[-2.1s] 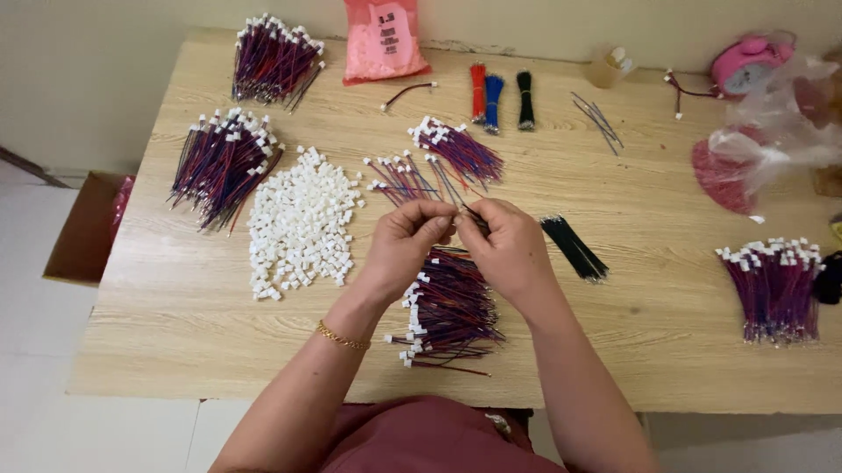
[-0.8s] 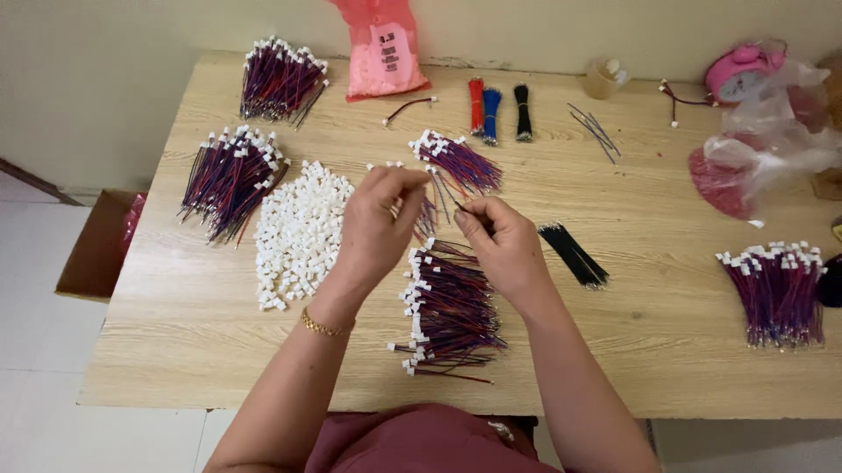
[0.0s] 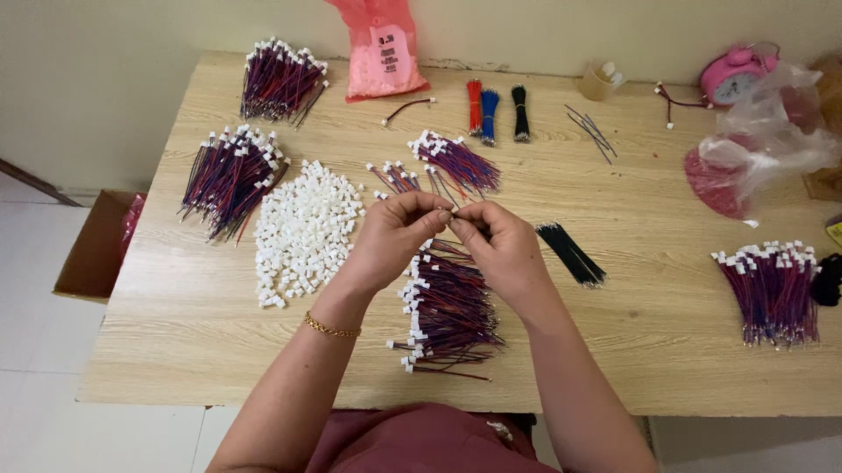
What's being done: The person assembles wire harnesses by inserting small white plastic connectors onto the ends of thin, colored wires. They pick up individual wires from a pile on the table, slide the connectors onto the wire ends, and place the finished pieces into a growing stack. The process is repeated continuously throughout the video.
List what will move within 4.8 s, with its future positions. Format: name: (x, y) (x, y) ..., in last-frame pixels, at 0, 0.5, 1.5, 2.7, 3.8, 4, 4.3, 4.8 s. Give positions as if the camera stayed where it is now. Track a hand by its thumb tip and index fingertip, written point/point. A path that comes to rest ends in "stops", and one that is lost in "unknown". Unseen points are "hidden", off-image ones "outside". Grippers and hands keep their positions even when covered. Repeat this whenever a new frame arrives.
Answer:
red and blue wires with white connector: hidden hidden hidden (402, 215) (446, 226) (445, 226) (448, 228) (449, 241)
left hand: (450, 213)/(450, 206) (445, 211)/(447, 205) (438, 211)/(445, 200) (377, 197)/(380, 197) (438, 219)/(444, 204) (435, 223)/(442, 209) (438, 227)/(445, 213) (419, 216)/(429, 203)
right hand: (455, 222)/(454, 219) (461, 218)/(461, 215) (466, 220)/(470, 222) (470, 222)/(465, 217) (464, 228)/(462, 227) (463, 229)/(464, 226) (464, 231)/(463, 233) (449, 240)/(451, 237)

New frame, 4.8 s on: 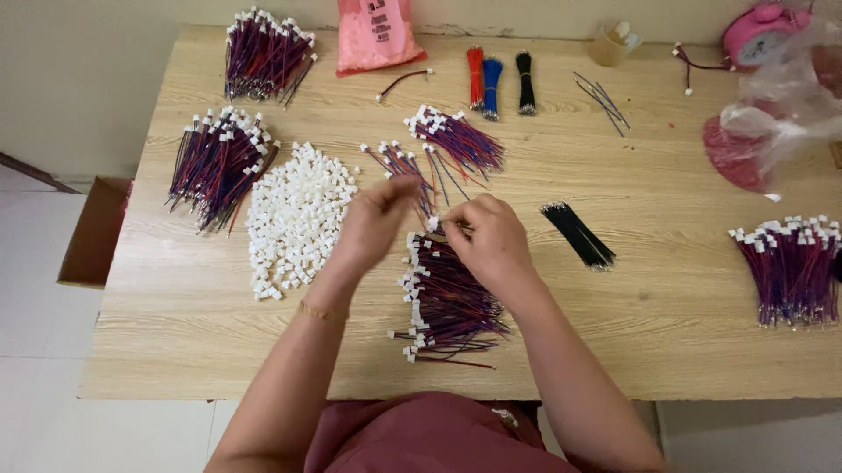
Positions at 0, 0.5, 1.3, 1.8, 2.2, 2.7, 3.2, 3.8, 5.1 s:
bunch of black wires: hidden hidden (589, 210) (620, 198) (604, 217) (620, 211) (672, 185) hidden (459, 231)
red and blue wires with white connector: hidden (408, 182) (414, 130) (408, 123) (536, 216) (577, 274) (592, 248) (518, 181) (401, 208)
left hand: (414, 202)/(426, 187) (394, 178)/(395, 177) (390, 136)/(396, 133) (387, 120)/(391, 112) (501, 204)/(517, 195) (577, 251)/(571, 246) (581, 223)/(588, 219) (457, 180)/(467, 169) (364, 206)/(367, 198)
right hand: (448, 227)/(449, 223) (529, 219)/(536, 206) (580, 216)/(595, 215) (616, 202)/(612, 202) (597, 221)/(592, 227) (616, 213)/(604, 215) (677, 183)/(653, 191) (451, 247)/(451, 244) (447, 235)/(448, 230)

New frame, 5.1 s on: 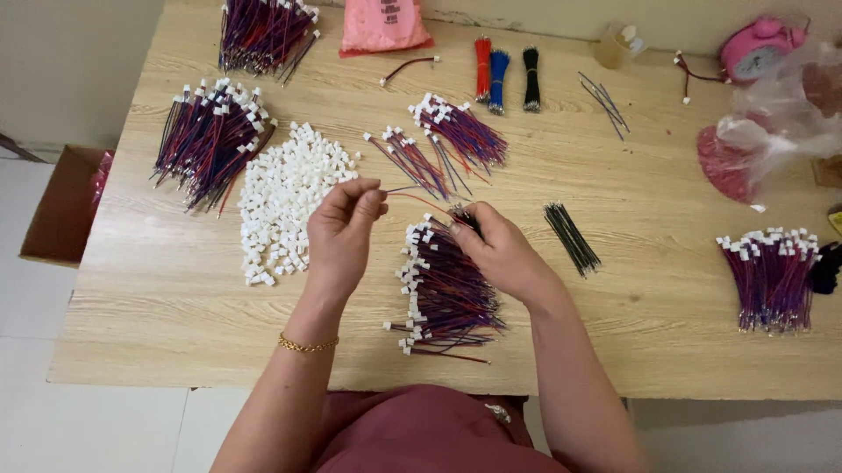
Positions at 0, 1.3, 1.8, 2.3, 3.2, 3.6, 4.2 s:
bunch of black wires: (468, 223) (492, 219) (488, 223) (482, 231) (499, 206) (568, 176) (512, 189)
red and blue wires with white connector: (410, 196) (453, 225) (452, 229) (453, 230) (465, 231) hidden hidden
left hand: (373, 192)/(376, 183) (431, 214)/(439, 205) (434, 219)/(442, 207) (434, 222)/(443, 212) (441, 222)/(447, 214) (392, 166)/(396, 155) (375, 138)/(374, 137)
right hand: (457, 226)/(456, 221) (475, 218)/(468, 221) (470, 219)/(466, 226) (462, 230)/(465, 233) (490, 206)/(482, 221) (557, 172)/(544, 179) (499, 186)/(496, 194)

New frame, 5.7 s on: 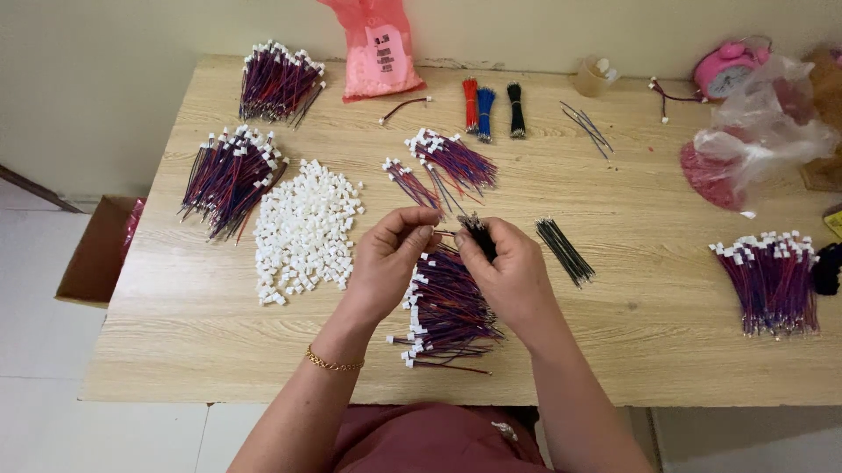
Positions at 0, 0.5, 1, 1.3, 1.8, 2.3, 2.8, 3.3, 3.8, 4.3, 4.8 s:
bunch of black wires: (482, 238) (475, 239) (473, 239) (472, 241) (470, 240) (497, 211) (519, 192) (507, 193) (488, 205) (481, 228) (477, 237)
red and blue wires with white connector: (445, 234) (445, 237) (445, 240) (446, 242) (447, 241) (457, 246) hidden hidden hidden hidden hidden
red and blue wires with white connector: hidden hidden hidden hidden hidden hidden hidden (459, 184) (463, 201) (458, 227) (449, 233)
left hand: (427, 228)/(436, 216) (431, 231)/(432, 215) (430, 234)/(430, 219) (429, 233)/(429, 218) (433, 234)/(433, 220) (434, 231)/(432, 222) (433, 161)/(439, 158) (437, 165)/(441, 169) (457, 203)/(462, 191) (452, 229)/(453, 220) (436, 229)/(445, 214)
right hand: (460, 236)/(462, 239) (455, 236)/(461, 231) (455, 238)/(465, 235) (453, 240)/(464, 237) (452, 239)/(462, 237) (480, 209)/(476, 225) (507, 186)/(509, 202) (494, 188)/(493, 200) (472, 204)/(473, 221) (460, 227)/(459, 234) (457, 233)/(461, 233)

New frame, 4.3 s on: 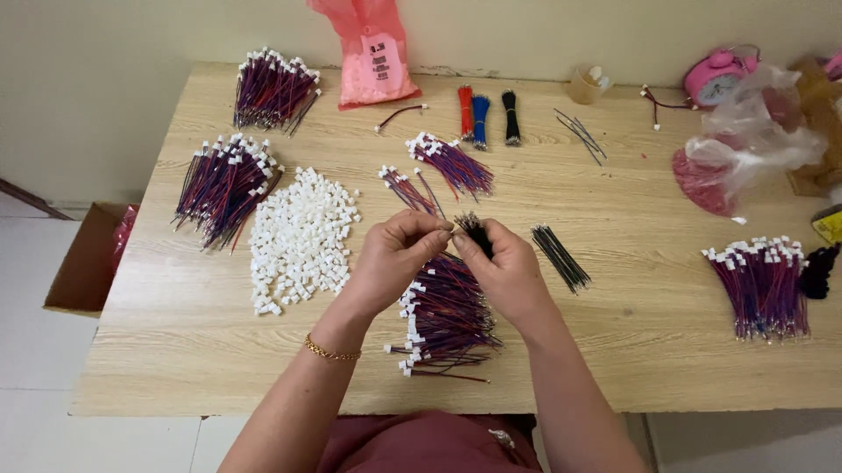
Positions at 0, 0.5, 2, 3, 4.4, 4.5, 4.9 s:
bunch of black wires: (476, 235) (472, 244) (464, 240) (499, 195) (473, 241) (472, 240) (464, 240)
red and blue wires with white connector: (430, 192) (430, 192) (430, 192) (439, 189) (444, 241) stops
left hand: (447, 236)/(448, 227) (431, 236)/(440, 221) (437, 238)/(443, 228) (414, 166)/(418, 169) (427, 232)/(436, 222) stops
right hand: (455, 235)/(455, 241) (452, 240)/(456, 240) (449, 235)/(452, 240) (489, 194)/(489, 213) (457, 245)/(460, 251) (457, 246)/(460, 251) (445, 242)/(453, 247)

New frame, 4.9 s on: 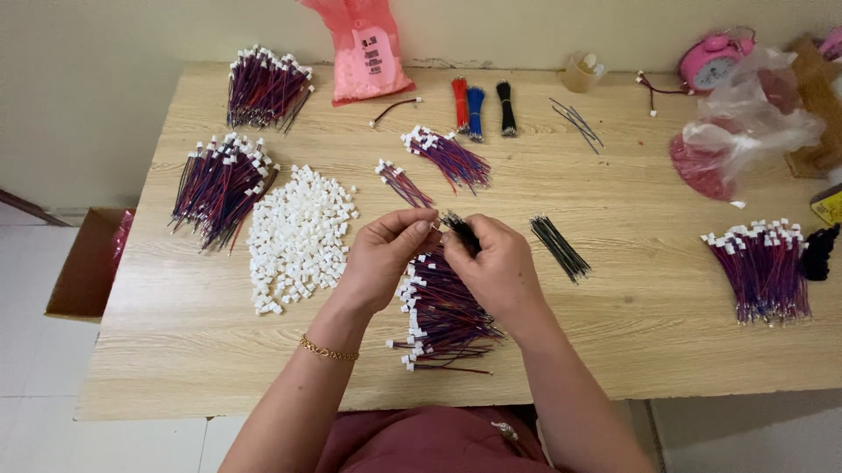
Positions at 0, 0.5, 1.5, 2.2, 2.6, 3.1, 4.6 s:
bunch of black wires: (462, 233) (459, 228) (507, 186) (482, 203) (482, 211) (490, 230) (470, 236)
red and blue wires with white connector: hidden hidden hidden (411, 198) (428, 193) (463, 234) (448, 235)
left hand: (424, 225)/(431, 214) (426, 224)/(433, 216) (387, 189)/(392, 181) (394, 188)/(395, 187) (416, 186)/(419, 179) (456, 230)/(457, 225) (439, 230)/(444, 223)
right hand: (444, 236)/(451, 240) (446, 228)/(456, 226) (497, 185)/(487, 195) (471, 204)/(471, 213) (469, 211)/(468, 219) (474, 228)/(473, 239) (453, 236)/(457, 239)

